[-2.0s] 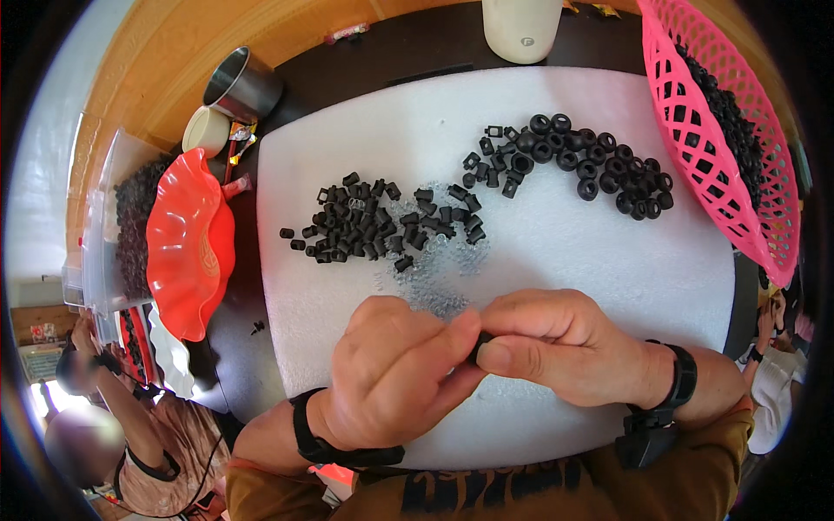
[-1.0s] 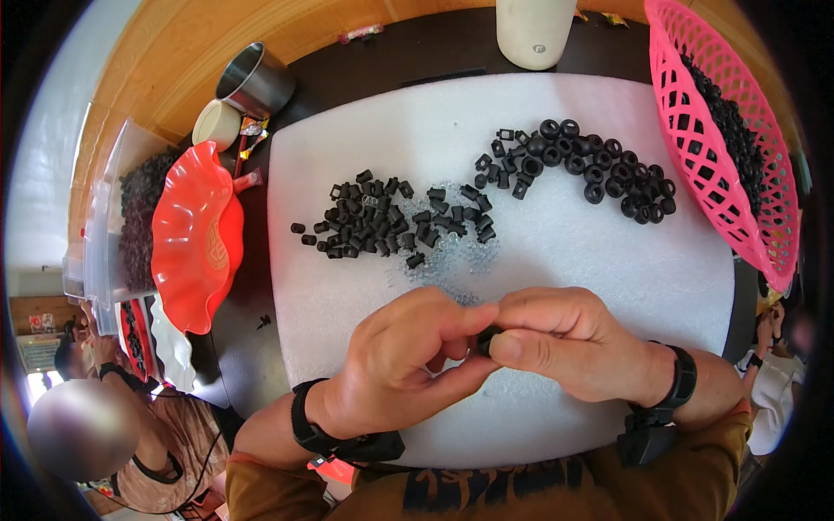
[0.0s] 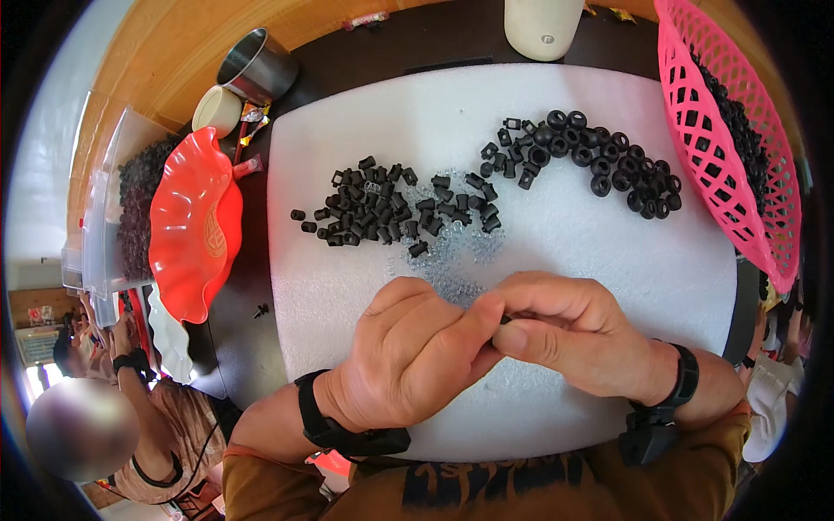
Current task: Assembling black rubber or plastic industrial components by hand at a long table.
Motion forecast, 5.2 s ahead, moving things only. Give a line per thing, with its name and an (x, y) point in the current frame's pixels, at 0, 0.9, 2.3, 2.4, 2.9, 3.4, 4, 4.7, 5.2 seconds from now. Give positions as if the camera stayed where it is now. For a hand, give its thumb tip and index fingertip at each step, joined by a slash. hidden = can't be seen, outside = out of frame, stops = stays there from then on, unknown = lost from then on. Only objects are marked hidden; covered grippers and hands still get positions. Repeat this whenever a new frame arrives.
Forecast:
black round cord-lock housing: (503, 322) (493, 329) (482, 349) (481, 348) (478, 350) (479, 344) (478, 340) stops
left hand: (483, 323)/(499, 298) (473, 342)/(454, 312) (444, 358)/(443, 337) (448, 358)/(437, 344) (445, 354)/(460, 320) (443, 354)/(458, 316) (455, 343)/(446, 316) (460, 342)/(456, 308) (438, 353)/(460, 308)
right hand: (505, 329)/(476, 323) (498, 344)/(471, 329) (487, 371)/(478, 357) (485, 370)/(483, 355) (483, 373)/(478, 339) (485, 366)/(482, 329) (487, 361)/(498, 348) (487, 358)/(512, 356) (484, 357)/(489, 342)

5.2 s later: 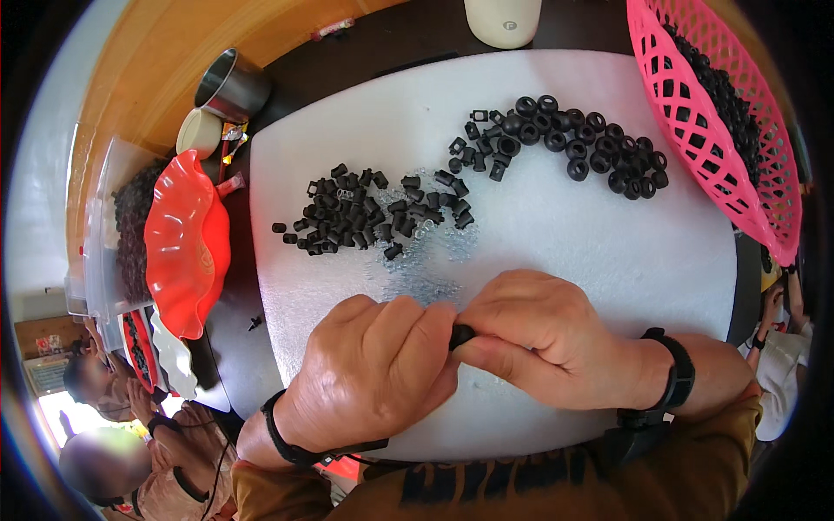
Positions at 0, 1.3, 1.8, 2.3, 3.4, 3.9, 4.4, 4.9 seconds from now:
black round cord-lock housing: (577, 169) (577, 169) (577, 169) (577, 169) (577, 169) (577, 169) (525, 231) (440, 317)
left hand: (424, 354)/(439, 308) (438, 345)/(431, 321) (466, 349)/(450, 319) (459, 345)/(452, 322) (687, 88)/(653, 97) (555, 182)/(567, 156) (552, 189)/(566, 170) (426, 339)/(420, 294)
right hand: (465, 356)/(470, 340) (470, 356)/(481, 356) (477, 349)/(478, 353) (482, 342)/(480, 355) (448, 344)/(437, 333) (447, 368)/(473, 351) (456, 370)/(474, 359) (478, 331)/(451, 341)

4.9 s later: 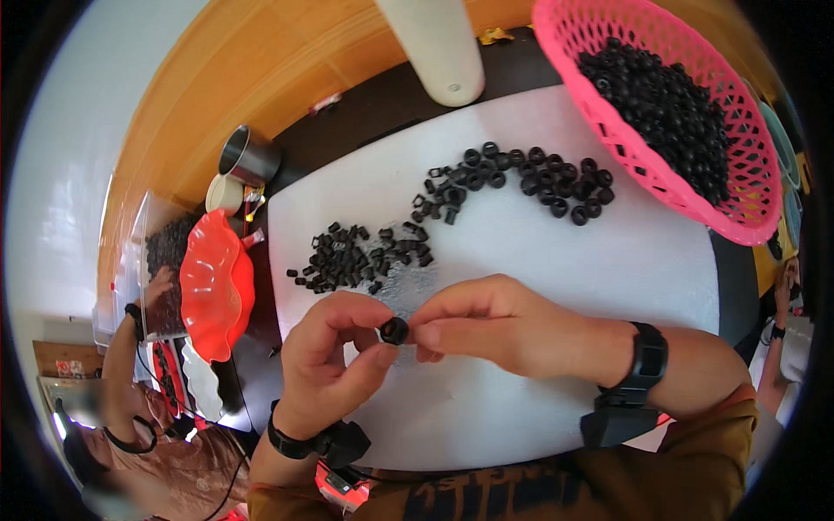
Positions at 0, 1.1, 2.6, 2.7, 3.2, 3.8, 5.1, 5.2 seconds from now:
black round cord-lock housing: (394, 331) (462, 249) (449, 264) (453, 260) (444, 264) (435, 271) (424, 302) (424, 301)
small metal spring: hidden hidden hidden hidden hidden (385, 253) (421, 303) (419, 303)
left hand: (389, 350)/(378, 314) (363, 329)/(359, 314) (370, 270)/(368, 259) (339, 211)/(336, 201) (376, 188)/(370, 185) (369, 257)/(368, 241) (382, 188)/(404, 171) (379, 205)/(401, 191)
right hand: (423, 341)/(410, 353) (479, 239)/(456, 247) (467, 253)/(446, 258) (470, 252)/(448, 256) (458, 257)/(437, 260) (451, 276)/(430, 263) (444, 315)/(413, 296) (442, 314)/(412, 295)

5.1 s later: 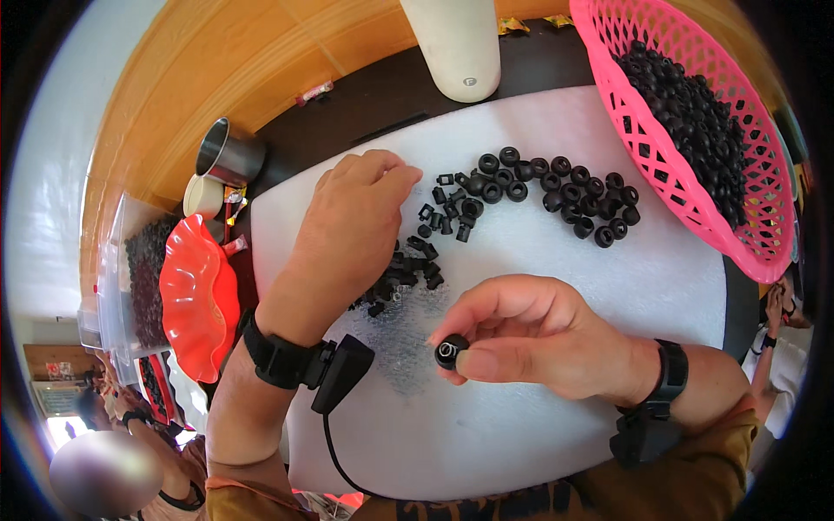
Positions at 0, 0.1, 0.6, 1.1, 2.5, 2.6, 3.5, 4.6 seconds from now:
black round cord-lock housing: (451, 352) (451, 351) (474, 352) (480, 349) (464, 344) (466, 343) (447, 342) (443, 348)
small black plunger insert: (279, 288) (279, 288) (279, 288) (282, 285) (327, 317) (331, 318) (412, 334) (426, 343)
small metal spring: (446, 350) (444, 350) (471, 353) (478, 348) (461, 343) (462, 343) (443, 341) hidden
left hand: (386, 195)/(412, 176) (382, 215)/(408, 199) (239, 268)/(247, 249) (274, 292)/(279, 272) (327, 330)/(322, 317) (333, 328)/(328, 316) (404, 346)/(412, 308) (422, 345)/(424, 310)
right hand: (474, 365)/(435, 341) (472, 364)/(434, 339) (481, 381)/(451, 339) (491, 377)/(459, 335) (479, 363)/(446, 328) (479, 362)/(446, 327) (466, 360)/(438, 332) (452, 361)/(433, 343)

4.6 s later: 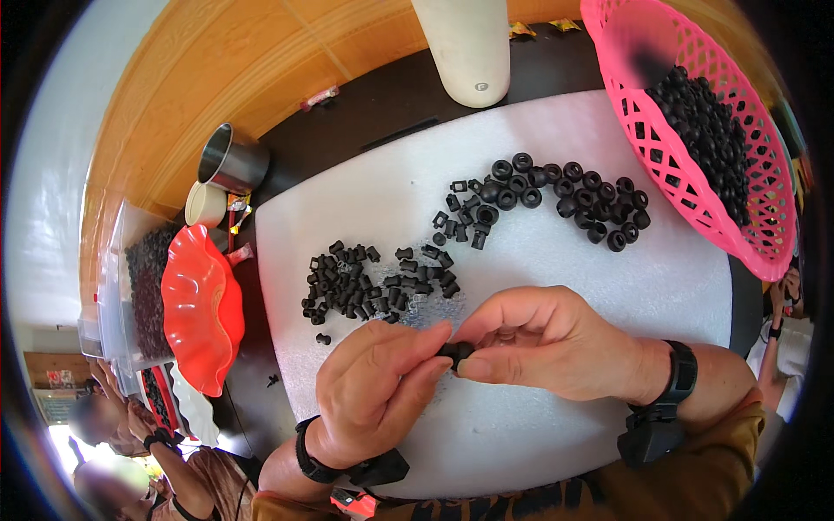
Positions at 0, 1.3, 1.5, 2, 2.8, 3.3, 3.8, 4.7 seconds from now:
small black plunger insert: (447, 352) (448, 369) hidden hidden hidden hidden hidden hidden
left hand: (440, 353)/(444, 319) (448, 369)/(450, 329) (450, 366)/(444, 332) (451, 358)/(446, 321) (466, 377)/(454, 330) (471, 377)/(464, 325) (469, 374)/(458, 328) (471, 369)/(457, 328)
right hand: (473, 369)/(452, 351) (471, 367)/(453, 361) (471, 366)/(451, 363) (475, 356)/(453, 351) (475, 362)/(451, 401) (475, 360)/(457, 398) (480, 360)/(451, 394) (478, 367)/(454, 390)

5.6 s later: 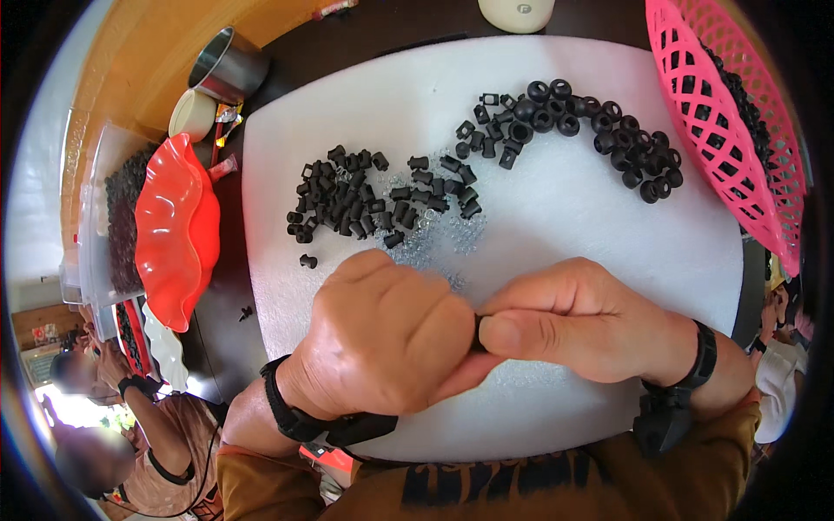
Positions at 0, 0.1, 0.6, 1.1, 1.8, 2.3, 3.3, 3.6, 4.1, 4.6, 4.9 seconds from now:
black round cord-lock housing: (478, 332) (477, 325) (464, 309) (430, 324) hidden hidden hidden hidden hidden hidden hidden
small black plunger insert: (308, 260) (308, 260) (308, 260) (308, 260) (308, 260) (308, 260) (292, 232) (304, 224) (311, 247) hidden hidden
left hand: (481, 342)/(435, 329) (480, 327)/(437, 325) (486, 321)/(436, 318) (400, 292)/(383, 313) (749, 75)/(677, 18) (290, 208)/(288, 193) (314, 243)/(306, 223) (310, 241)/(302, 232) (331, 253)/(322, 238) (398, 247)/(407, 215) (509, 154)/(509, 126)
right hand: (502, 321)/(464, 366) (510, 313)/(469, 366) (501, 294)/(465, 358) (463, 310)/(449, 359) (492, 246)/(472, 288) (530, 214)/(510, 253) (539, 243)/(513, 269) (534, 239)/(507, 272) (497, 276)/(486, 257) (478, 364)/(489, 352) (471, 349)/(468, 342)

